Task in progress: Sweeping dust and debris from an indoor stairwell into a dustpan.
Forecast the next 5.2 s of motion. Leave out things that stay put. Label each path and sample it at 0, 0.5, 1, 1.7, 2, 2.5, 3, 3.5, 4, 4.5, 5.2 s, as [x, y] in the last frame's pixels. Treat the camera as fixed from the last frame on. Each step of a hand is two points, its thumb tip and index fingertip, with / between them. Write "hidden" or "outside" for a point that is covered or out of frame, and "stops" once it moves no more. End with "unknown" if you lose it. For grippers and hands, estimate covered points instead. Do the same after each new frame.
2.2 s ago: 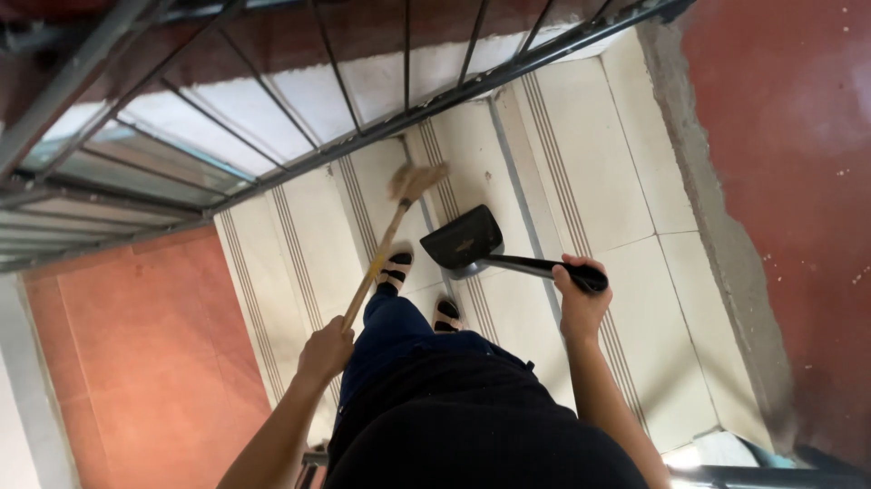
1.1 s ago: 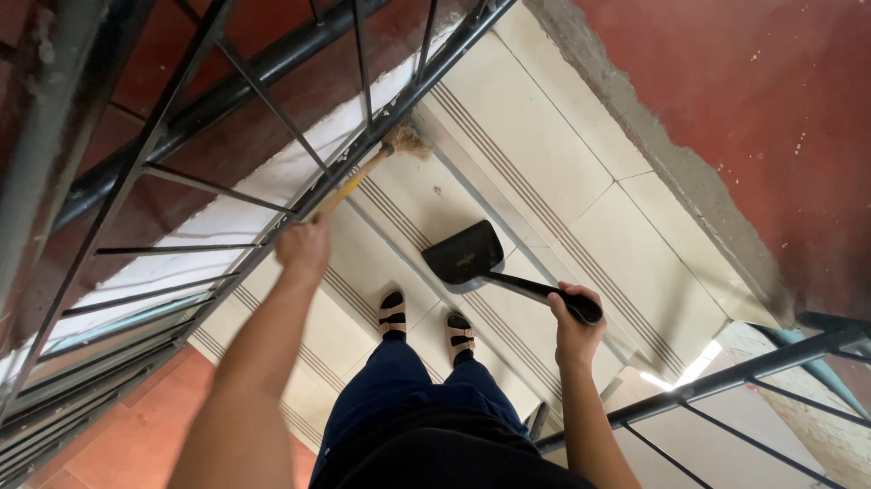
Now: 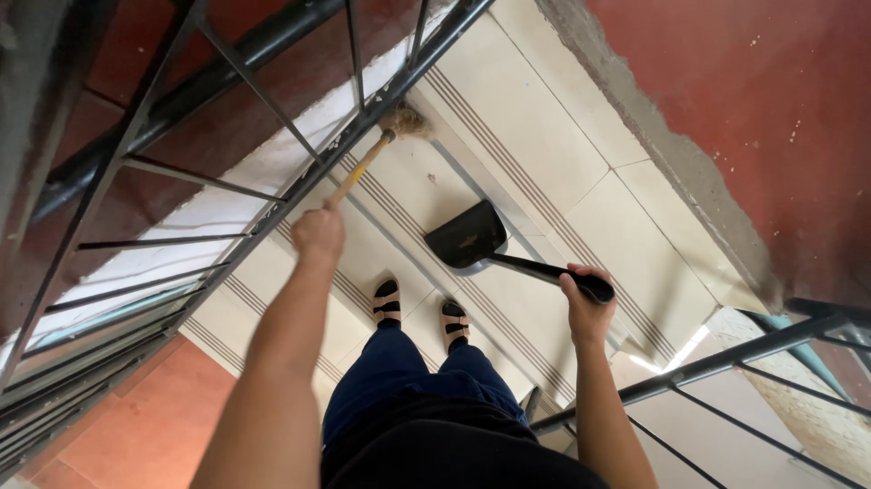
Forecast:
small wooden-handled broom: [357, 174] [357, 216] [373, 224] [431, 259] [376, 250] [414, 294] [474, 290] [398, 254] [433, 278] [530, 326] [512, 311]
black long-handled dustpan: [483, 250] [494, 257] [500, 260] [510, 266] [517, 271] [531, 289] [565, 319] [573, 326] [582, 332] [603, 353] [607, 352]
left hand: [327, 219]/[324, 203] [337, 287]/[330, 265] [347, 288]/[348, 278] [397, 308]/[394, 304] [338, 323]/[333, 313] [353, 371]/[345, 363] [447, 324]/[443, 338] [400, 307]/[403, 307] [389, 331]/[387, 335] [498, 352]/[486, 354] [479, 358]/[468, 345]
right hand: [561, 274]/[578, 273] [565, 270]/[582, 270] [564, 269]/[582, 269] [572, 269]/[590, 268] [577, 275]/[596, 275] [596, 292]/[614, 289] [618, 322]/[638, 319] [622, 325]/[642, 323] [635, 346]/[653, 341] [643, 356]/[662, 351] [651, 359]/[666, 353]

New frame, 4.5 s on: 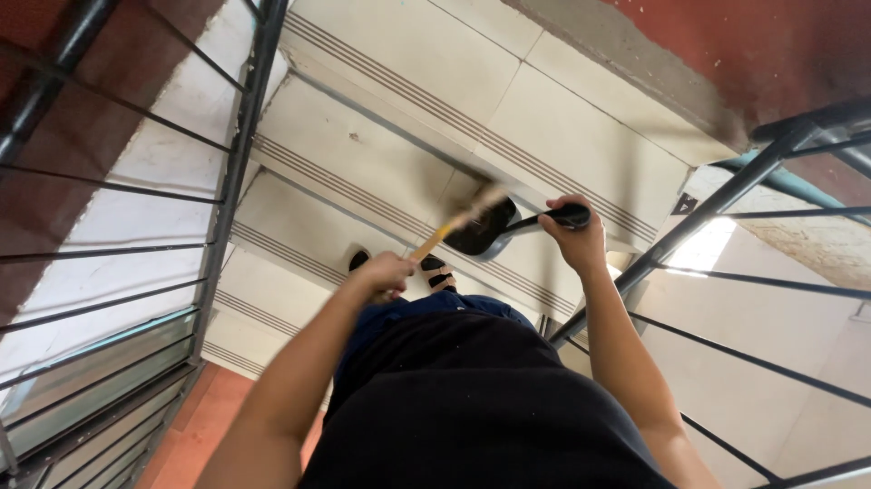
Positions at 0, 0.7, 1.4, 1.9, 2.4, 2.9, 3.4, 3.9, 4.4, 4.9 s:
small wooden-handled broom: [441, 234] [420, 225] [429, 171] [386, 134] [307, 77] [491, 196] [347, 79] outside outside [399, 45]
black long-handled dustpan: [497, 230] [509, 230] [493, 231] [467, 221] [500, 183] [568, 176] [555, 122] [544, 66] [554, 61] [564, 72]
left hand: [412, 267]/[408, 275] [395, 279]/[388, 271] [351, 240]/[359, 229] [320, 212]/[324, 204] [293, 157]/[288, 157] [445, 264]/[439, 259] [357, 167]/[359, 169] [365, 53]/[366, 63] [281, 57]/[291, 68] [350, 108]/[358, 113]
right hand: [538, 219]/[555, 207] [554, 222]/[571, 212] [552, 226]/[566, 216] [593, 208]/[629, 203] [685, 128]/[736, 119] [719, 72]/[766, 53] [708, 17]/outside outside outside outside

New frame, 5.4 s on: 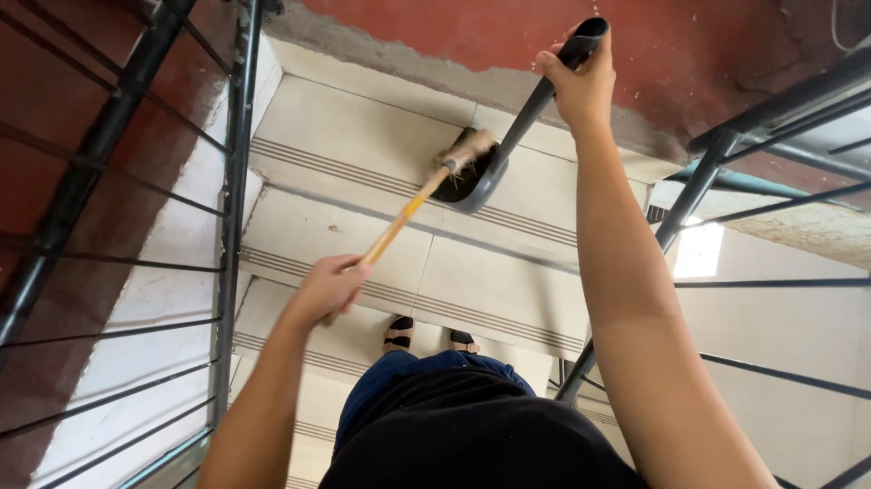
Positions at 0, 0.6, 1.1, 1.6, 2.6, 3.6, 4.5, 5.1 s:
small wooden-handled broom: [410, 211] [417, 204] [526, 232] [474, 241] [401, 361] [284, 456] [248, 353] [243, 379]
black long-handled dustpan: [495, 166] [566, 213] [641, 242] [649, 252] [490, 327] [279, 397] [308, 386] [312, 421]
left hand: [368, 270]/[370, 261] [390, 275]/[382, 268] [522, 286]/[511, 289] [480, 296]/[478, 305] [404, 455]/[396, 430] outside [269, 372]/[277, 374] [255, 411]/[259, 410]
right hand: [545, 63]/[571, 39] [697, 140]/[739, 131] [774, 143]/[820, 132] [761, 162]/[801, 158] [577, 260]/[599, 231] [335, 368]/[340, 345] [349, 390]/[356, 377] [356, 434]/[362, 425]

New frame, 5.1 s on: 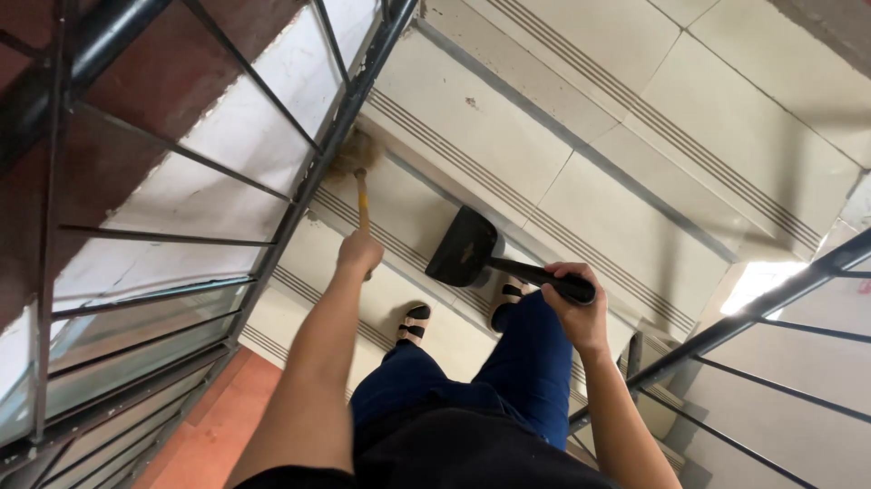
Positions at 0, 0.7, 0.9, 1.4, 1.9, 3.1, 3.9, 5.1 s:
small wooden-handled broom: [363, 204] [342, 224] [377, 238] [339, 260] [339, 250] [361, 261] [532, 358] [365, 285]
black long-handled dustpan: [482, 257] [497, 279] [494, 283] [492, 290] [490, 292] [496, 292] [583, 349] [480, 308]
left hand: [368, 245]/[367, 249] [338, 277]/[338, 293] [384, 288]/[381, 292] [351, 299]/[352, 308] [345, 300]/[343, 307] [340, 320]/[333, 317] [501, 411]/[487, 389] [390, 352]/[380, 343]
right hand: [540, 288]/[554, 279] [546, 289]/[559, 282] [538, 287]/[551, 279] [536, 292]/[549, 283] [533, 291]/[545, 282] [550, 299]/[565, 291] [634, 345]/[648, 336] [544, 309]/[559, 299]

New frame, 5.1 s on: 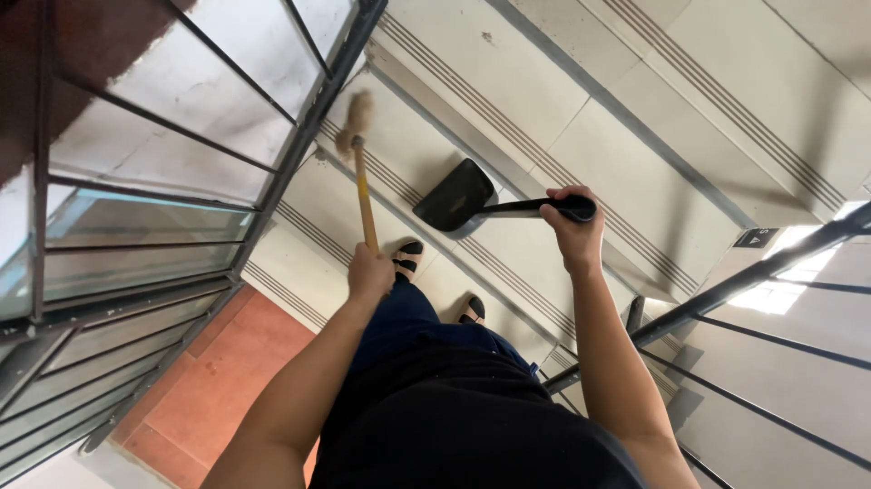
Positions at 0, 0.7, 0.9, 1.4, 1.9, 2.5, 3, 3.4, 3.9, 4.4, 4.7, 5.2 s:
small wooden-handled broom: [362, 187] [353, 144] [345, 168] [392, 129] [379, 123] [343, 111] [347, 141] [367, 171] [410, 181] [344, 124] [476, 240] [437, 214]
black long-handled dustpan: [475, 206] [436, 158] [453, 167] [490, 169] [500, 152] [487, 152] [479, 161] [467, 167] [468, 171] [499, 214] [543, 249] [618, 313]
left hand: [381, 256]/[373, 251] [360, 212]/[346, 200] [369, 246]/[352, 235] [407, 186]/[401, 183] [378, 180]/[373, 172] [328, 172]/[319, 165] [317, 201]/[313, 194] [328, 214]/[325, 214] [375, 232]/[378, 232] [328, 169]/[327, 179] [442, 270]/[430, 275] [430, 257]/[429, 267]
right hand: [540, 210]/[557, 200] [499, 181]/[515, 171] [511, 186]/[526, 175] [548, 194]/[562, 185] [551, 184]/[564, 176] [534, 179]/[549, 171] [523, 173]/[535, 162] [513, 168]/[524, 157] [509, 171]/[521, 160] [567, 237]/[584, 232] [592, 251]/[609, 242] [676, 330]/[694, 324]

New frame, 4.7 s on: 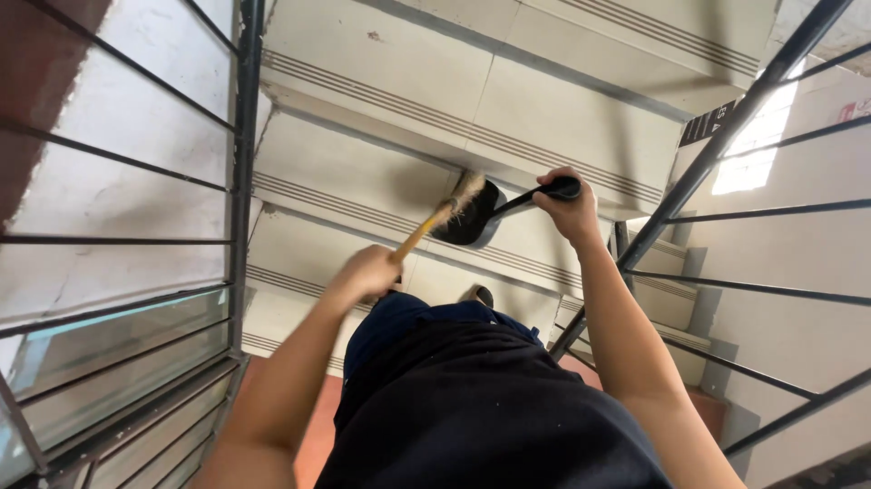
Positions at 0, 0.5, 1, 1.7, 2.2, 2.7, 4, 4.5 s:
small wooden-handled broom: [422, 231] [381, 220] [477, 221] [539, 252] [527, 241] [598, 252] [604, 269] [586, 286]
black long-handled dustpan: [487, 215] [578, 246] [596, 245] [574, 313] [588, 314] [586, 306] [606, 325] [567, 295]
left hand: [399, 272]/[393, 280] [392, 263]/[396, 272] [410, 259]/[408, 249] [499, 249]/[486, 255] [488, 245]/[462, 253] [572, 261]/[565, 253] [582, 301]/[579, 279] [557, 324]/[564, 301]
right hand: [532, 198]/[544, 184] [636, 241]/[650, 228] [640, 276]/[653, 264] [584, 398]/[599, 406] [597, 394]/[615, 400] [596, 391]/[609, 391] [624, 402]/[637, 400] [606, 386]/[623, 383]

